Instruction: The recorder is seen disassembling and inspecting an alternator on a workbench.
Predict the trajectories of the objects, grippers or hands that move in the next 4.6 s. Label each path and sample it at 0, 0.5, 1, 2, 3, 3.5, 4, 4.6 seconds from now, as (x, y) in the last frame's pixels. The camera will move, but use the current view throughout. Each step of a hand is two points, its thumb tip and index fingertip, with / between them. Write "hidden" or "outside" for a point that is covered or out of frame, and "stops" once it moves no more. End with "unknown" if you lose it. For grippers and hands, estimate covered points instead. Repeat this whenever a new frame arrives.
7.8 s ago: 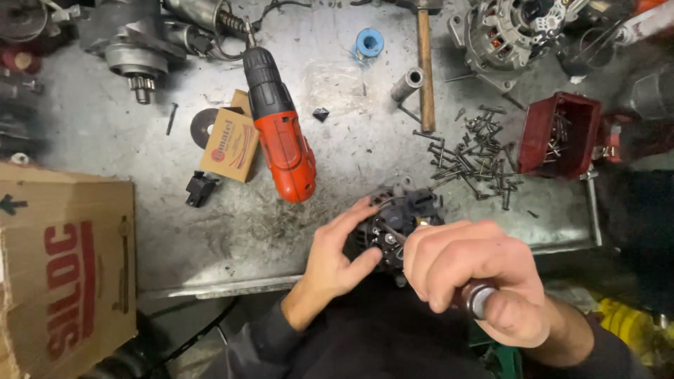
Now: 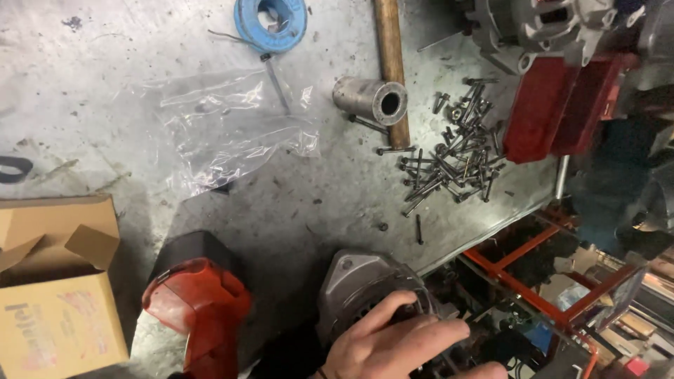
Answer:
alternator with black rear cover: (377, 314) (345, 343) (350, 335) outside outside outside outside outside
long screwdriver with dark red handle: hidden (462, 352) (503, 373) outside hidden hidden outside outside
left hand: outside/(482, 359) outside outside/(448, 360) outside outside outside outside outside

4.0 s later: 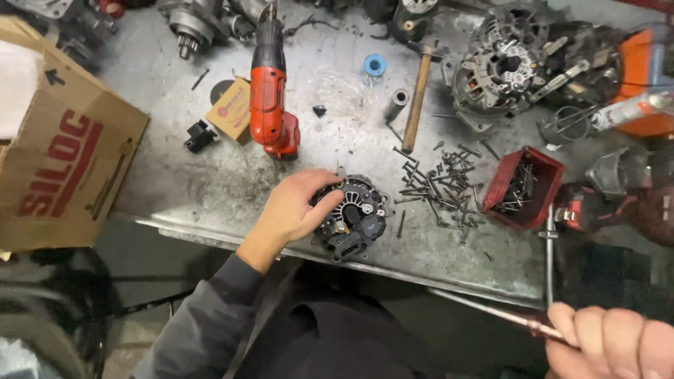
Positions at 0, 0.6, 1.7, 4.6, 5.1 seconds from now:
alternator with black rear cover: (350, 216) (360, 222) (359, 242) (372, 203) (370, 198)
long screwdriver with dark red handle: (524, 321) (404, 189) (435, 237) hidden hidden
left hand: (340, 195)/(338, 183) (348, 204)/(355, 179) (358, 199)/(376, 188) (388, 171)/(411, 131) (395, 172)/(411, 141)
right hand: (665, 350)/(635, 376) (496, 181)/(464, 217) (470, 225)/(491, 241) unknown

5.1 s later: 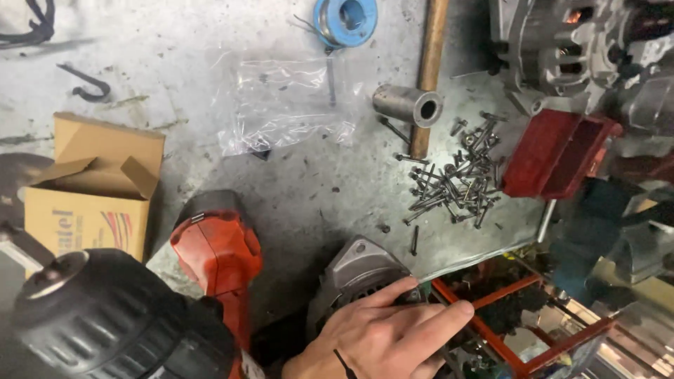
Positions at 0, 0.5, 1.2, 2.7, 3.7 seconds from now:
alternator with black rear cover: (364, 301) (365, 331) (338, 335) (344, 327) (344, 327)
long screwdriver with dark red handle: hidden hidden outside (459, 342) (453, 357)
left hand: (433, 366)/(452, 308) outside/(435, 372) outside outside outside

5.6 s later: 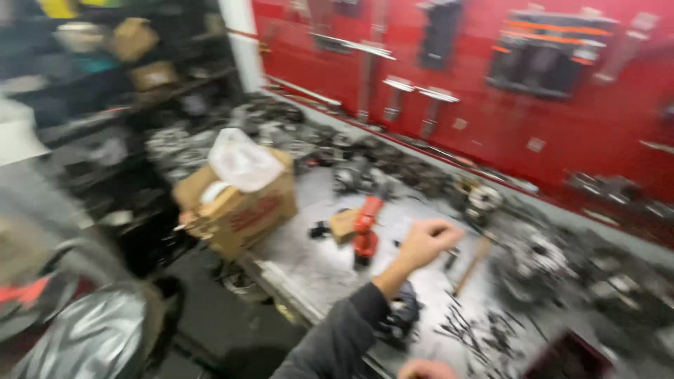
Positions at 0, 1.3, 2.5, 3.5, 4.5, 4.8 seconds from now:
alternator with black rear cover: (398, 314) (406, 301) (395, 297) (395, 304) (390, 302) (390, 301)
small screw: hidden hidden (511, 312) (402, 257) (400, 258) hidden
left hand: (459, 235)/(457, 237) (411, 289)/(415, 271) (409, 277)/(411, 264) (399, 271)/(405, 260) (398, 267)/(404, 261) (396, 272)/(408, 256)
right hand: (412, 378)/outside (586, 346)/(590, 339) (525, 322)/(520, 318) (405, 262)/(407, 260) stops

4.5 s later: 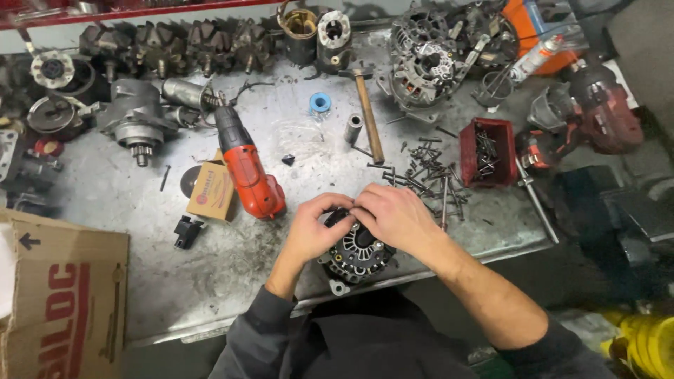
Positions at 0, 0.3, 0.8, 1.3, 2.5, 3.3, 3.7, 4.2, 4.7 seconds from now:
small screw: (351, 210) hidden hidden hidden (365, 202) (360, 199) (351, 206) stops
right hand: (355, 213)/(361, 207) (354, 211)/(361, 206) (349, 210)/(359, 206) (419, 213)/(422, 206) (444, 245)/(440, 248) (420, 215)/(420, 207) (358, 209)/(352, 199) (354, 206)/(356, 199) (358, 203)/(358, 196)

